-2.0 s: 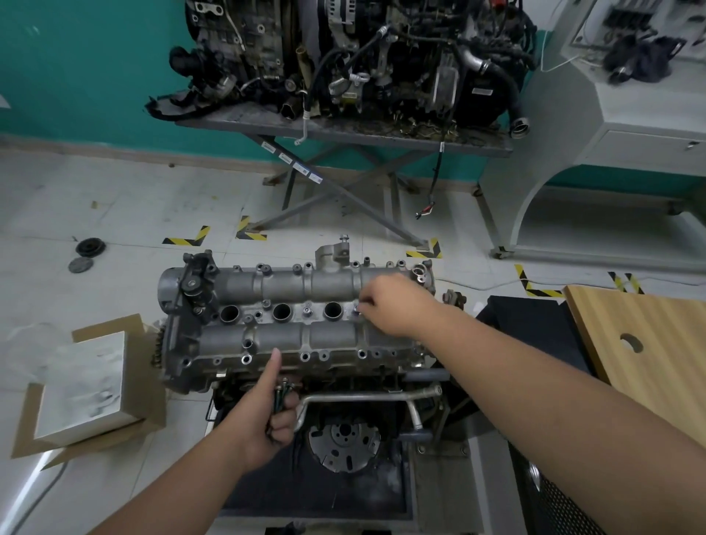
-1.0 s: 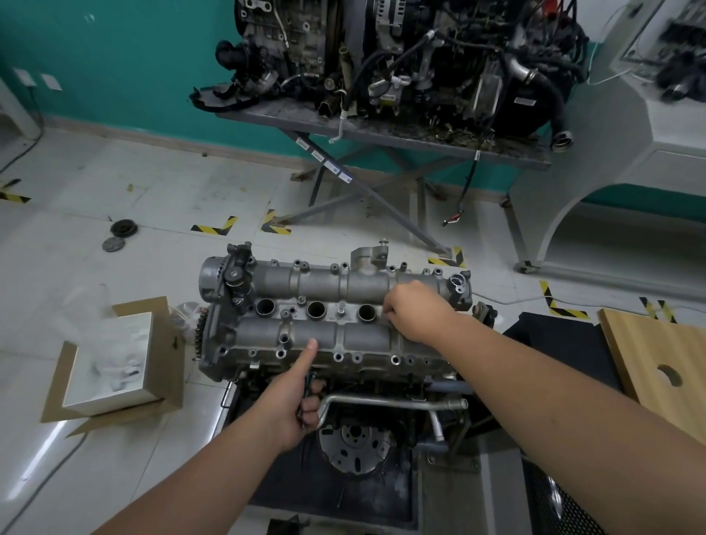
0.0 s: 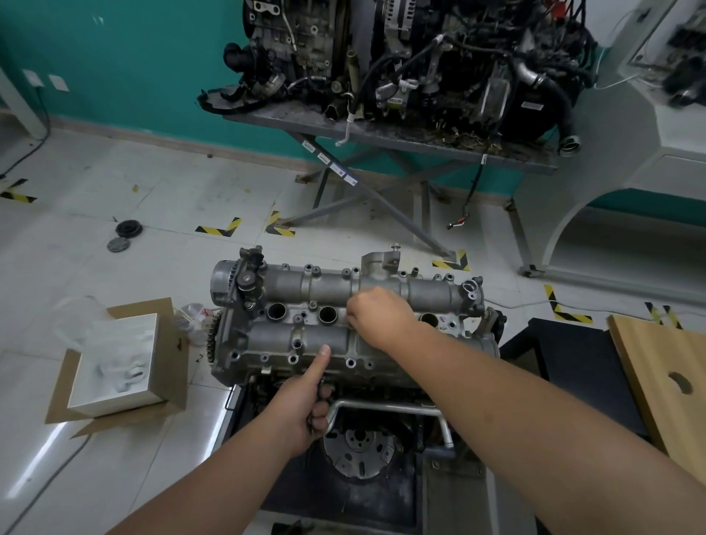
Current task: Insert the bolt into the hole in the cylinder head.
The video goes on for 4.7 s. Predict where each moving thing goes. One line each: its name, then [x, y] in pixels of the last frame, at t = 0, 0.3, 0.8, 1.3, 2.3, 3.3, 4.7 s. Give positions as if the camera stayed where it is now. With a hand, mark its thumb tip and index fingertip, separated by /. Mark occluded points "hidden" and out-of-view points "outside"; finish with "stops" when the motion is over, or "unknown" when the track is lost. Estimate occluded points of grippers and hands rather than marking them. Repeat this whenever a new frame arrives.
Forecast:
left hand: [332, 345]/[327, 379] [331, 345]/[328, 379] [327, 344]/[331, 373] [325, 342]/[333, 366] [324, 342]/[334, 370] [324, 341]/[336, 370] [323, 339]/[341, 372]
right hand: [352, 310]/[356, 315] [347, 314]/[352, 308] [472, 369]/[463, 369] [463, 362]/[463, 375] [478, 328]/[466, 332] [474, 322]/[470, 340] [487, 370]/[474, 372]

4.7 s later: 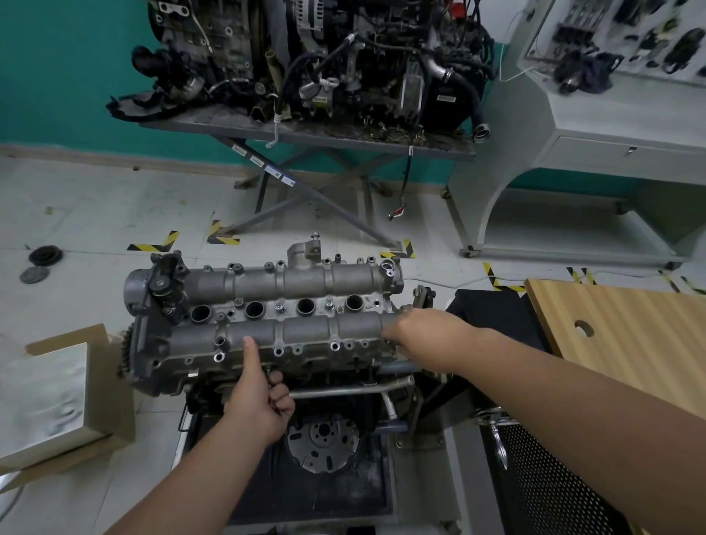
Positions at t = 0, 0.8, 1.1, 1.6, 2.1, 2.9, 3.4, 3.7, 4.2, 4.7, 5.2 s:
bunch of long bolts: hidden hidden [257, 373] [249, 360] [241, 377] [235, 364] hidden hidden hidden [251, 390] [194, 386]
left hand: [249, 333]/[273, 363] [253, 333]/[268, 367] [251, 334]/[264, 360] [235, 325]/[252, 353] [236, 328]/[243, 361] [239, 326]/[233, 353] [246, 324]/[241, 356] [248, 322]/[249, 358] [287, 332]/[287, 358] [262, 334]/[259, 362] [178, 326]/[198, 363]
right hand: [406, 338]/[397, 342] [362, 350]/[364, 304] [328, 363]/[333, 308] [327, 363]/[335, 310] [328, 365]/[337, 312] [325, 363]/[339, 313] [326, 364]/[336, 314] [356, 348]/[358, 303] [371, 331]/[403, 340] [398, 338]/[392, 341] [371, 344]/[382, 331]

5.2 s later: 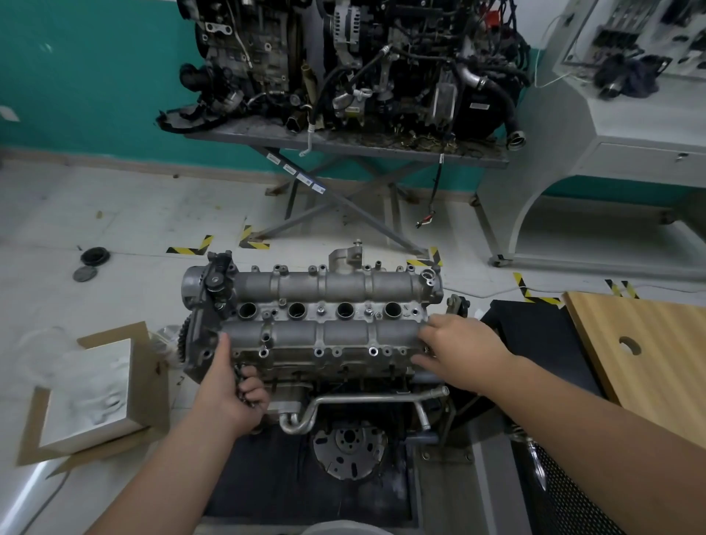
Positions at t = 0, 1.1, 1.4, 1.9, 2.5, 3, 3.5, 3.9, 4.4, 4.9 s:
bunch of long bolts: [240, 385] [263, 402] [269, 407] [342, 330] [238, 290] [191, 295] hidden hidden hidden hidden
long steel bolt: hidden hidden hidden [361, 319] [383, 337] [379, 345] [376, 347] [374, 349] [370, 348] hidden
left hand: [227, 327]/[244, 363] [267, 346]/[258, 359] [288, 362]/[285, 374] [370, 323]/[374, 318] [261, 283]/[258, 282] [225, 295]/[197, 294] [214, 293]/[201, 281] [220, 287]/[206, 283] [213, 297]/[198, 285] [216, 295]/[200, 281]
right hand: [410, 352]/[420, 339] [359, 360]/[357, 343] [361, 344]/[362, 344] [366, 326]/[356, 317] [395, 325]/[383, 327] [387, 334]/[378, 334] [380, 339]/[375, 350] [370, 348]/[380, 352] [364, 341]/[379, 340] [358, 339]/[385, 346]

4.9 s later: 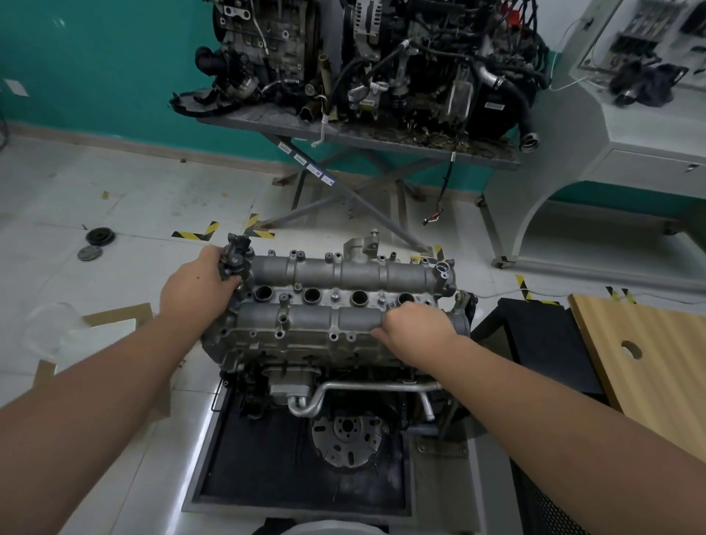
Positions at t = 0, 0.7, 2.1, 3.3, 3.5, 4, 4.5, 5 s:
bunch of long bolts: hidden hidden [212, 270] [307, 366] [303, 364] [294, 387] [303, 374] [297, 367]
long steel bolt: hidden hidden hidden [322, 341] [319, 333] [333, 324] [327, 337] [330, 334]
left hand: [234, 276]/[219, 262] [234, 274]/[218, 259] [243, 279]/[206, 258] [335, 362]/[350, 360] [330, 352]/[335, 342] [309, 368]/[306, 370] [310, 344]/[307, 343] [306, 337]/[305, 336]
right hand: [372, 326]/[398, 335] [376, 328]/[393, 330] [376, 358]/[384, 330] [326, 347]/[315, 335] [329, 329]/[318, 326] [338, 313]/[330, 301] [327, 333]/[320, 324] [334, 333]/[327, 329]

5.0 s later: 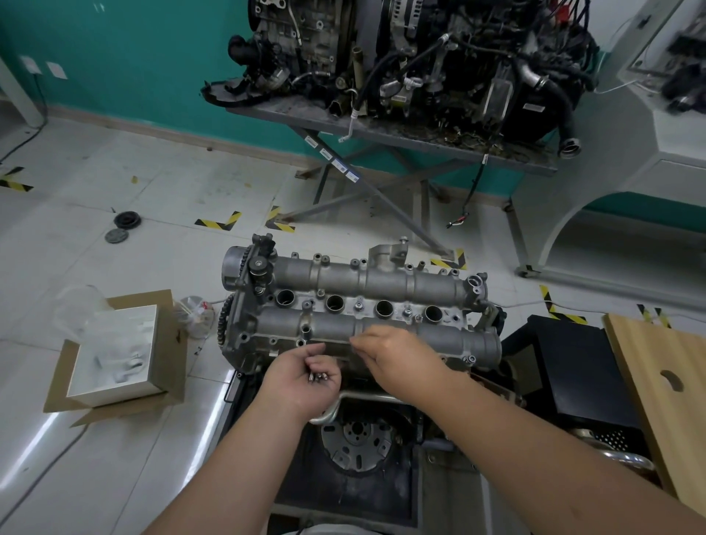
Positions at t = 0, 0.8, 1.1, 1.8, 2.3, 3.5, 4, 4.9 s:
bunch of long bolts: [318, 377] [298, 401] [272, 400] [251, 391] [270, 391] [258, 388] [260, 388] [334, 367]
left hand: [329, 347]/[327, 345] [318, 383]/[335, 364] [296, 386]/[318, 364] [273, 364]/[280, 360] [282, 367]/[289, 361] [278, 355]/[290, 350] [277, 357]/[294, 353] [358, 382]/[374, 383]
right hand: [359, 346]/[351, 340] [352, 344]/[359, 341] [317, 333]/[338, 333] [303, 323]/[298, 323] [301, 333]/[294, 332] [279, 349]/[292, 329] [299, 339]/[294, 331] [353, 359]/[343, 349]

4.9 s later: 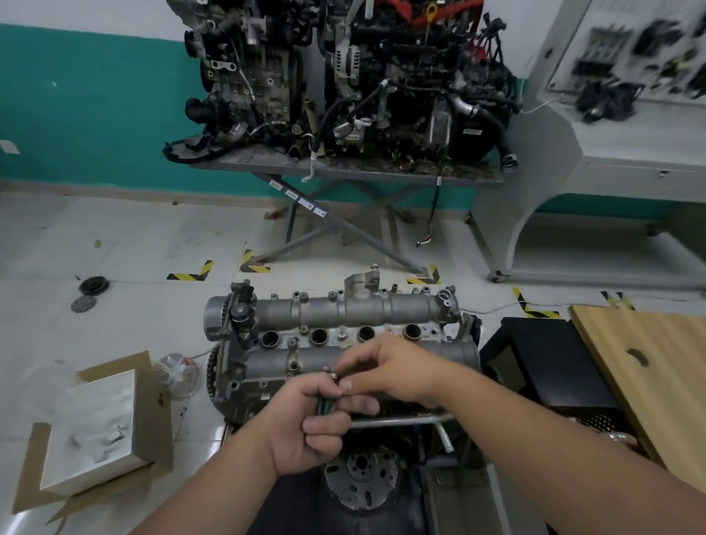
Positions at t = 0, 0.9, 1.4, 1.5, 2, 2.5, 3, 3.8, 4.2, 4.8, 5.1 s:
bunch of long bolts: [325, 397] [295, 414] [325, 376] [337, 349] [376, 296] [370, 300] stops
long steel bolt: [334, 377] [309, 387] [368, 339] [388, 320] [428, 266] [431, 277] [424, 287] stops
left hand: [349, 406]/[365, 406] [320, 414]/[321, 408] [352, 353]/[365, 355] [352, 330]/[361, 330] [385, 291]/[388, 306] [373, 310]/[378, 310] [378, 303]/[380, 311] [378, 301]/[382, 311] [376, 301]/[382, 310] [381, 298]/[383, 310] [374, 301]/[383, 309]
right hand: [342, 387]/[331, 379] [317, 390]/[317, 395] [383, 321]/[379, 323] [398, 299]/[396, 298] [434, 249]/[432, 255] [434, 262]/[434, 270] [433, 284]/[439, 293] [430, 282]/[440, 291] [419, 295]/[445, 297] [435, 284]/[439, 294] [431, 285]/[437, 298]

